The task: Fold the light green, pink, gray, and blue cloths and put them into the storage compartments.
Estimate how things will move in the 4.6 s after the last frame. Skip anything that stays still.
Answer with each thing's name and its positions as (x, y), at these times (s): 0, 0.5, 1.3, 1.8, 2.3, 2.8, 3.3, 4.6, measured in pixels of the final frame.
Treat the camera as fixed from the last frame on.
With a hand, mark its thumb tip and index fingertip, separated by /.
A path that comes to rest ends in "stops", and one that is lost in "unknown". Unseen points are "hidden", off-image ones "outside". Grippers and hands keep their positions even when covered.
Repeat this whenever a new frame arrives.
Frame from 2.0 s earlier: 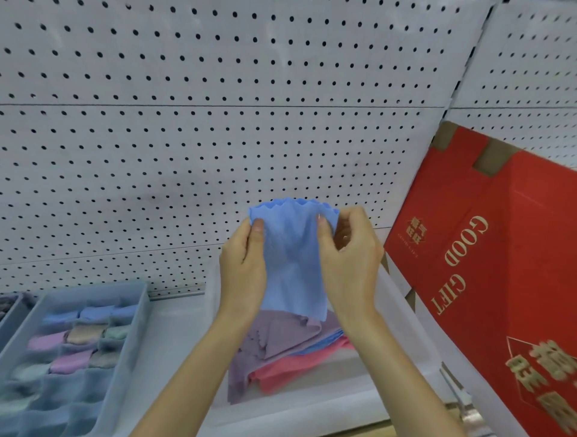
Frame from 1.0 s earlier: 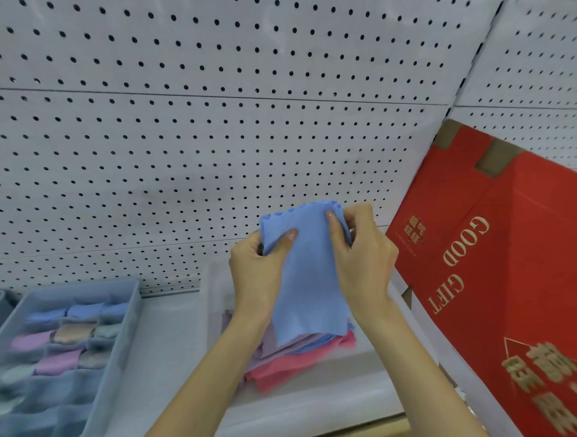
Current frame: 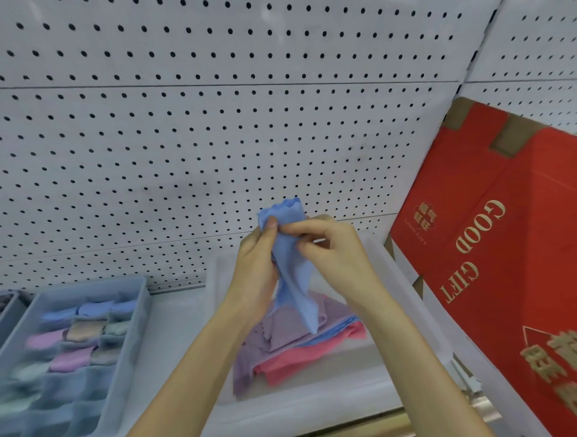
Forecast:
light blue cloth: (291, 263) (305, 254) (306, 287) (307, 339) (307, 343) (302, 316) (303, 309) (301, 311)
left hand: (276, 217)/(298, 220) (309, 232)/(316, 224) (297, 253)/(312, 247) (299, 295)/(325, 310) (286, 306)/(273, 288) (297, 298)/(296, 295) (308, 289)/(307, 283) (290, 356)/(301, 308)
right hand: (301, 244)/(276, 229) (312, 190)/(313, 200) (321, 230)/(321, 225) (306, 305)/(313, 277) (309, 314)/(304, 300) (311, 293)/(312, 288) (306, 270)/(301, 270) (315, 321)/(310, 314)

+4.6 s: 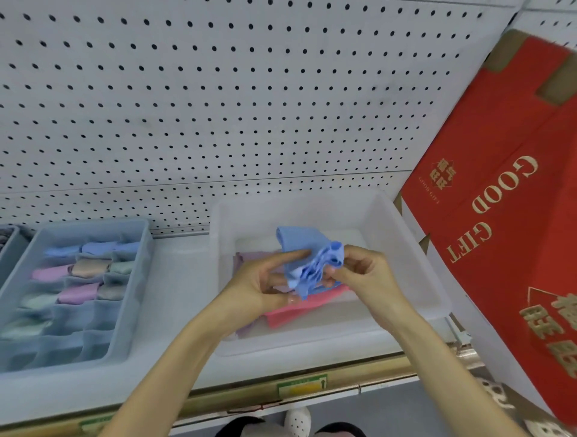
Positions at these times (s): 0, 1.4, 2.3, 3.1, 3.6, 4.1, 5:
light blue cloth: (309, 259) (290, 291) (19, 336) (57, 320) (53, 326) (71, 321) (71, 321)
left hand: (295, 300)/(309, 255) (273, 296)/(282, 278) (18, 326)/(1, 314) outside/(2, 312) outside/(3, 313) outside/(14, 299) (243, 273)/(235, 251)
right hand: (322, 269)/(319, 261) (299, 296)/(293, 276) (14, 346)/(24, 333) (71, 306)/(70, 305) (57, 318)/(66, 316) (96, 285)/(90, 285) (311, 254)/(321, 242)

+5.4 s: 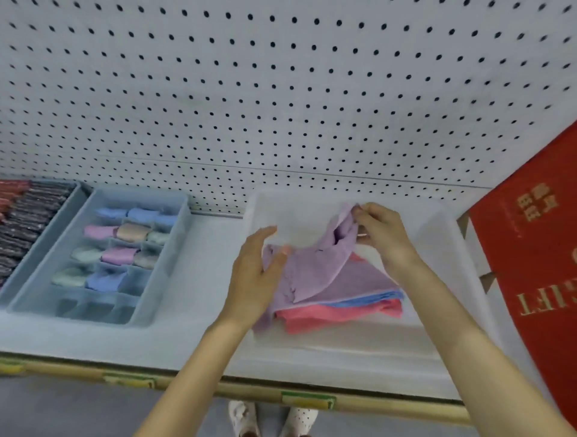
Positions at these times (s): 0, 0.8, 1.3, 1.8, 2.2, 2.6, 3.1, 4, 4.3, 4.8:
lilac-pink cloth: (316, 261) (334, 178) (296, 183) (375, 237) (372, 255) (329, 222) (344, 214) (341, 233) (330, 253) (333, 257)
left hand: (284, 246)/(278, 224) (381, 36)/(339, 97) (263, 21)/(263, 79) (358, 139)/(350, 78) (393, 145)/(355, 171) (311, 100)/(287, 133) (305, 160)/(297, 177) (324, 155)/(348, 172) (326, 146)/(361, 143) (342, 152)/(364, 167)
right hand: (355, 213)/(351, 222) (379, 161)/(380, 134) (381, 190)/(392, 209) (375, 137)/(387, 178) (402, 168)/(390, 178) (387, 244)/(402, 256) (385, 184)/(373, 194) (348, 175)/(360, 164) (353, 154)/(368, 169) (352, 145)/(362, 168)

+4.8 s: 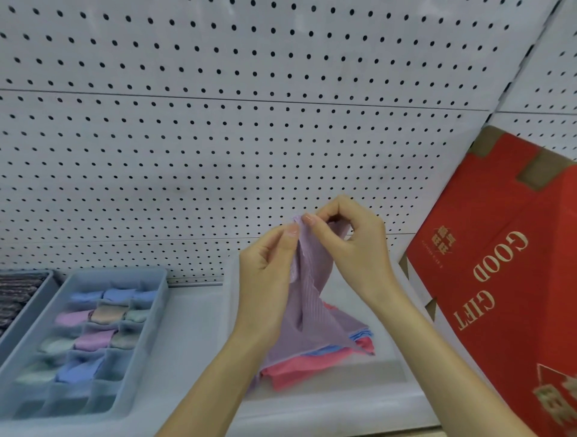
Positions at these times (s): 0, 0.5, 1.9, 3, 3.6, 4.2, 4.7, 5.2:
lilac-pink cloth: (307, 284) (310, 285) (311, 293) (291, 334) (268, 331) (253, 333) (243, 304) (248, 275)
left hand: (302, 221)/(317, 229) (294, 230)/(304, 253) (256, 253)/(271, 259) (326, 265)/(302, 272) (268, 265)/(242, 275) (228, 271)/(202, 287) (247, 233)/(217, 243) (235, 175)/(220, 188)
right hand: (307, 216)/(316, 229) (301, 220)/(314, 233) (336, 223)/(337, 227) (312, 317)/(322, 298) (301, 331)/(299, 328) (322, 326)/(313, 325) (299, 331)/(298, 315) (296, 310)/(298, 300)

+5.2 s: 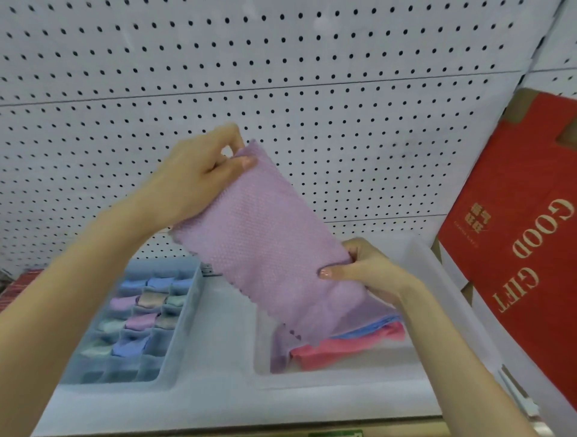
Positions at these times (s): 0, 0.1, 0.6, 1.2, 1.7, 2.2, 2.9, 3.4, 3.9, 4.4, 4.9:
lilac-pink cloth: (269, 248) (268, 252) (282, 321) (303, 317) (314, 316) (321, 301) (345, 263) (365, 251) (377, 286) (337, 272) (319, 275)
left hand: (252, 152)/(238, 164) (225, 162)/(215, 177) (248, 296)/(249, 306) (243, 315)/(247, 312) (249, 316)/(262, 309) (259, 287)/(263, 292) (328, 299)/(337, 255) (386, 275)/(381, 247) (368, 267)/(387, 264) (336, 255)/(347, 246) (322, 266)/(332, 256)
right hand: (316, 280)/(321, 276) (341, 286)/(326, 274) (339, 303)/(329, 300) (362, 307)/(356, 300) (380, 318)/(370, 313) (381, 297)/(387, 292) (342, 229)/(334, 206) (356, 186)/(352, 156) (377, 184)/(390, 178) (348, 264)/(356, 289) (332, 272)/(341, 281)

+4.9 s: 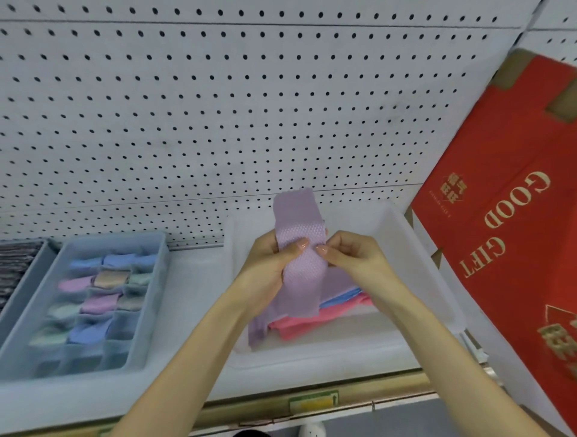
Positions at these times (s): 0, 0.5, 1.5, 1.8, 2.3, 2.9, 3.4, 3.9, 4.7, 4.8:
lilac-pink cloth: (302, 252) (296, 265) (307, 261) (311, 265) (311, 266) (298, 269) (305, 282) (295, 272) (307, 282) (305, 280)
left hand: (305, 243)/(315, 232) (296, 263)/(305, 237) (292, 241)/(297, 236) (295, 238)/(295, 230) (287, 234)/(297, 223) (300, 252)/(295, 245) (309, 272)/(319, 274) (290, 283)/(283, 269) (309, 314)/(312, 284) (304, 302)/(303, 295)
right hand: (316, 248)/(325, 258) (306, 251)/(306, 258) (313, 237)/(306, 221) (312, 237)/(305, 221) (312, 243)/(312, 215) (309, 242)/(309, 245) (308, 244)/(304, 242) (303, 279)/(314, 257) (318, 277)/(314, 282) (316, 281)/(310, 286)

